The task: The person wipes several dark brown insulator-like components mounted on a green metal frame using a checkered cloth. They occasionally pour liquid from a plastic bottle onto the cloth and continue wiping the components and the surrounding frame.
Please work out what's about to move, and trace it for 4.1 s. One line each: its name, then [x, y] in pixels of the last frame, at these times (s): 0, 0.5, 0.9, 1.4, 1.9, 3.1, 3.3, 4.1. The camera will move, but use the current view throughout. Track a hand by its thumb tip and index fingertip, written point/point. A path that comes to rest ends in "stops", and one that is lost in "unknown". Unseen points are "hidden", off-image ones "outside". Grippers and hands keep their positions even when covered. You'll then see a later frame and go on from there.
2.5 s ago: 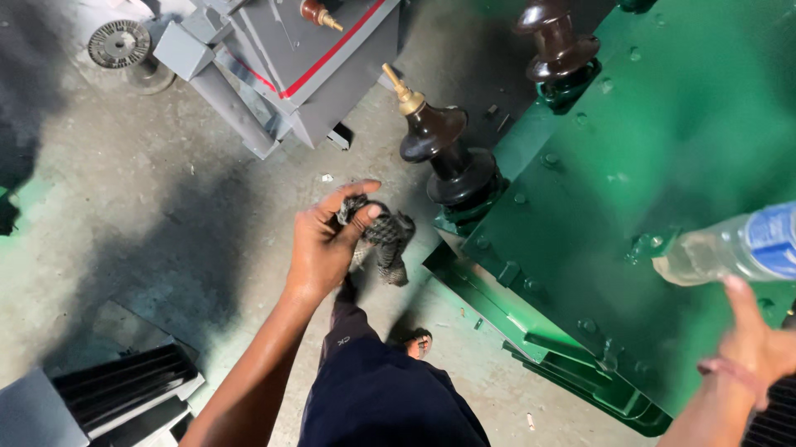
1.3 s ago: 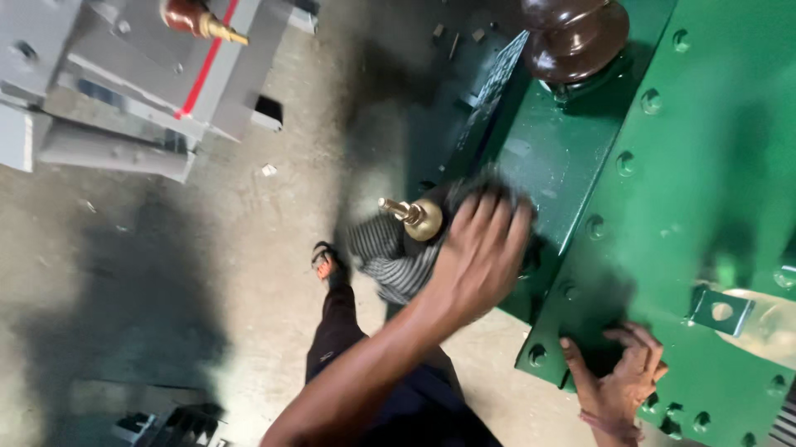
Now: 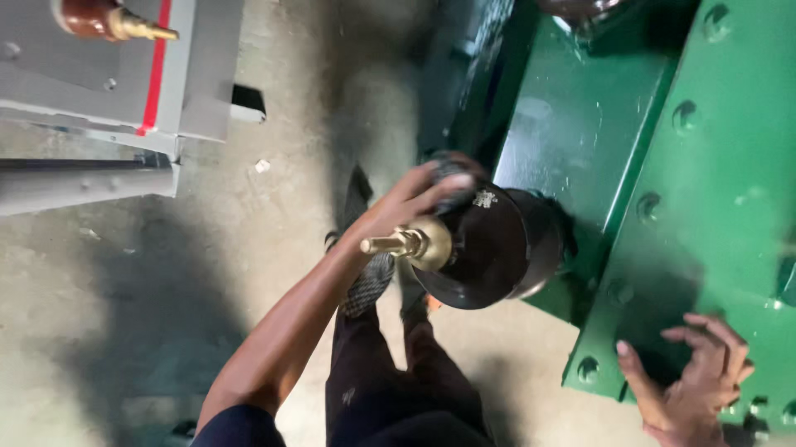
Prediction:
checkered cloth: [404, 242] [424, 303] [399, 259] [405, 261] [438, 293] [456, 324] [449, 314] [450, 247]
left hand: [455, 187]/[466, 178] [416, 286]/[397, 251] [446, 279]/[425, 236] [502, 260]/[515, 209] [403, 246]/[399, 214] [475, 296]/[458, 268] [448, 241]/[458, 192] [483, 238]/[497, 178]
right hand: [622, 347]/[665, 340] [604, 314]/[646, 313] [598, 310]/[642, 309] [611, 310]/[654, 315] [613, 320]/[654, 322] [582, 315]/[628, 304] [571, 305]/[616, 292] [568, 318]/[610, 302]

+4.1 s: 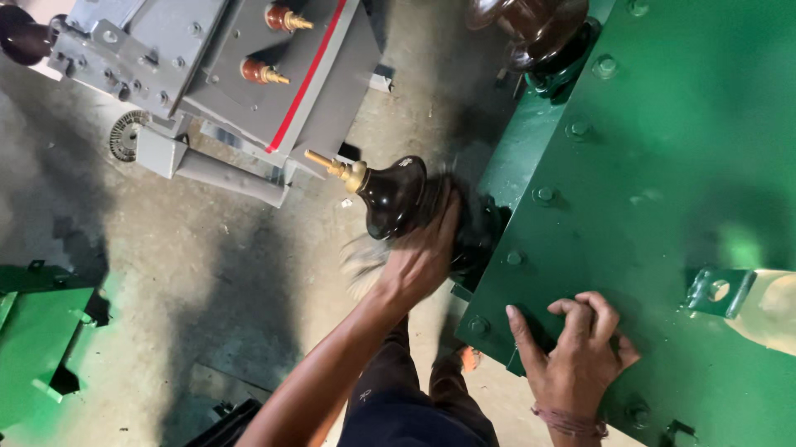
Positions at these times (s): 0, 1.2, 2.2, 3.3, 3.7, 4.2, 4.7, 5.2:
checkered cloth: [417, 230] [456, 224] [452, 258] [460, 212] [468, 213] [408, 264] [444, 260] [472, 275]
left hand: [447, 231]/[457, 182] [443, 235]/[463, 187] [479, 224]/[480, 186] [477, 236]/[495, 195] [457, 238]/[469, 202] [394, 250]/[403, 241] [430, 206]/[431, 195] [463, 230]/[456, 211]
right hand: [511, 315]/[557, 312] [503, 307]/[546, 300] [505, 310]/[543, 304] [501, 307]/[542, 301] [499, 299]/[539, 293] [501, 295]/[541, 291] [528, 323]/[565, 320] [544, 333]/[589, 338]

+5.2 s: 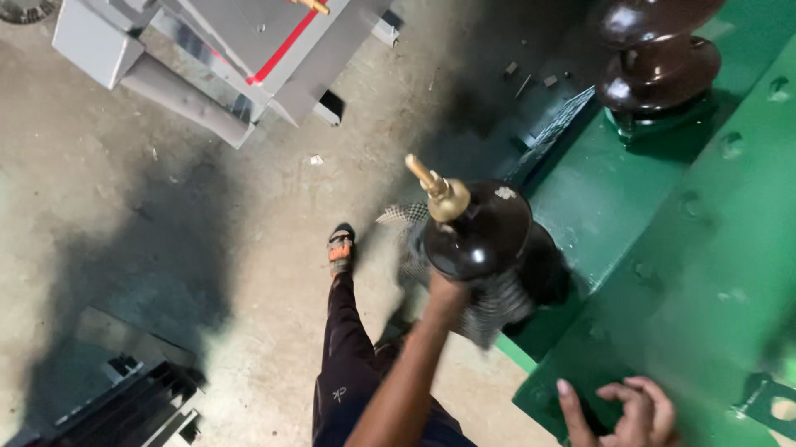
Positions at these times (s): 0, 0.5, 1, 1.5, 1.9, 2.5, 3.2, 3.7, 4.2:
checkered cloth: [479, 296] [414, 280] [433, 281] [440, 273] [444, 264] [557, 299] [436, 244] [477, 252] [387, 307]
left hand: [483, 247]/[475, 222] [429, 314]/[431, 315] [445, 279]/[463, 282] [439, 268]/[449, 254] [457, 220]/[465, 227] [532, 308]/[552, 318] [421, 282]/[432, 284] [459, 286]/[481, 288] [434, 319]/[446, 303]
right hand: [560, 382]/[604, 397] [580, 410]/[620, 427] [574, 411]/[610, 425] [576, 397]/[612, 417] [585, 416]/[623, 431] outside outside outside [563, 430]/[606, 437]

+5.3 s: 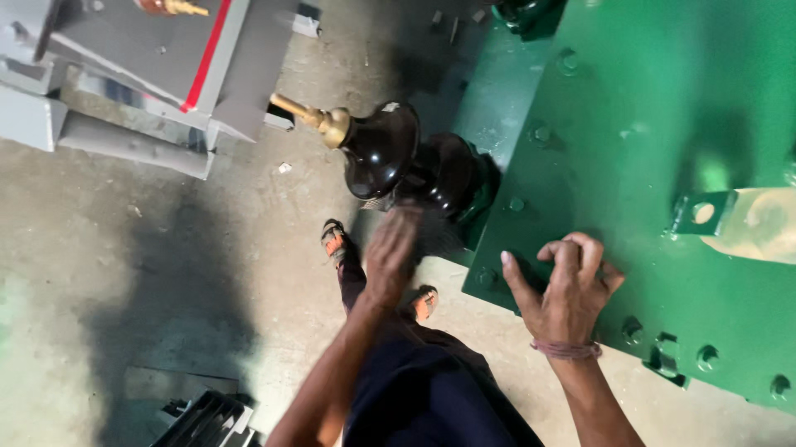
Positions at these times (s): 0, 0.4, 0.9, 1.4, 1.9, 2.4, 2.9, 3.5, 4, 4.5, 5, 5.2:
checkered cloth: [417, 230] [413, 239] [433, 267] [463, 198] [403, 174] [381, 270] [401, 276] [448, 293] [405, 215] [383, 251] [389, 271] [359, 204]
left hand: [405, 237]/[416, 219] [418, 212]/[398, 201] [415, 231]/[411, 215] [449, 207]/[486, 192] [419, 235]/[417, 226] [458, 282]/[468, 247] [423, 346]/[440, 309] [351, 299]/[371, 285] [272, 180]/[282, 177] [321, 227]/[331, 239] [376, 257]/[374, 272] [354, 234]/[368, 244]
right hand: [504, 256]/[543, 255] [511, 262]/[551, 259] [525, 287]/[562, 288] [540, 348]/[578, 339] [534, 343]/[578, 338] [520, 284]/[553, 281] [400, 316]/[403, 303] [418, 300]/[424, 288] [425, 192]/[479, 189] [386, 239]/[413, 243] [390, 301]/[409, 299] [387, 254]/[399, 246]

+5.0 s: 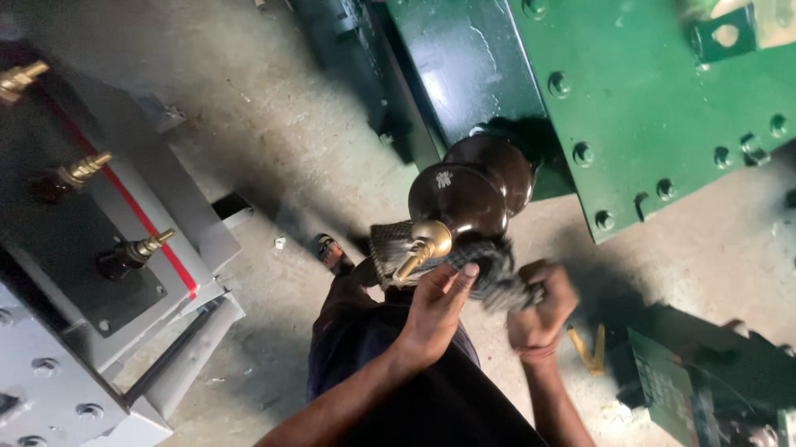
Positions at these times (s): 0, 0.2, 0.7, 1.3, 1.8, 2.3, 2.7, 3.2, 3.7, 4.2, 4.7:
checkered cloth: [479, 267] [398, 240] [373, 248] [427, 185] [469, 193] [433, 275] [409, 280] [415, 273] [455, 261] [479, 257] [514, 244]
left hand: [466, 270]/[467, 277] [425, 267]/[436, 260] [385, 263]/[390, 249] [427, 204]/[441, 185] [487, 211]/[488, 182] [431, 258]/[430, 251] [410, 273]/[409, 263] [421, 274]/[419, 254] [446, 249]/[420, 221] [463, 245]/[441, 239] [434, 228]/[428, 234]
right hand: [501, 285]/[512, 271] [456, 253]/[457, 239] [457, 307]/[458, 288] [551, 207]/[525, 209] [550, 221]/[558, 201] [516, 236]/[515, 222] [429, 265]/[465, 251] [475, 245]/[478, 243] [483, 268]/[504, 247] [524, 240]/[529, 230] [530, 239]/[535, 230]

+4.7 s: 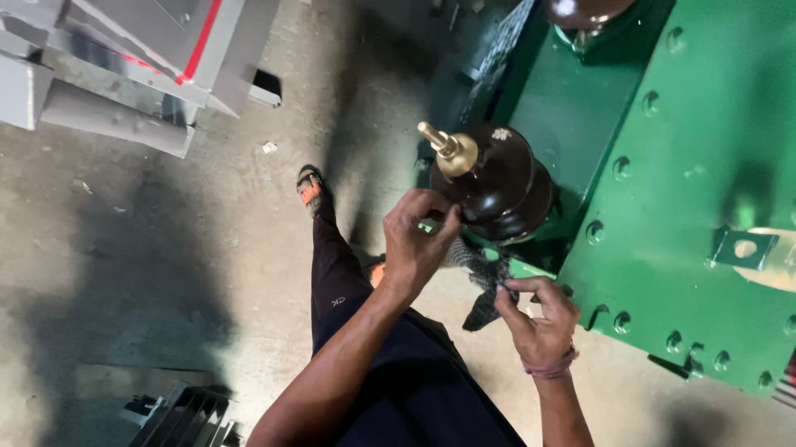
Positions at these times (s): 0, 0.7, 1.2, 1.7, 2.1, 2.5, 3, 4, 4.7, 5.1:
checkered cloth: [485, 283] [435, 238] [474, 251] [482, 235] [494, 212] [500, 216] [427, 258] [416, 313] outside [729, 411]
left hand: [449, 205]/[440, 205] [455, 232]/[446, 230] [472, 269]/[465, 256] [453, 302]/[462, 278] [401, 259]/[392, 263] [397, 276]/[391, 276] [394, 204]/[391, 209] [389, 280]/[387, 272] outside outside/[792, 422]
right hand: [500, 290]/[511, 286] [460, 211]/[538, 155] [518, 254]/[556, 220] [485, 249]/[503, 242] [505, 244]/[535, 219] [506, 226]/[503, 189] [428, 233]/[433, 223] [428, 339]/[447, 326] [596, 424]/[614, 419] [662, 391]/[676, 378]

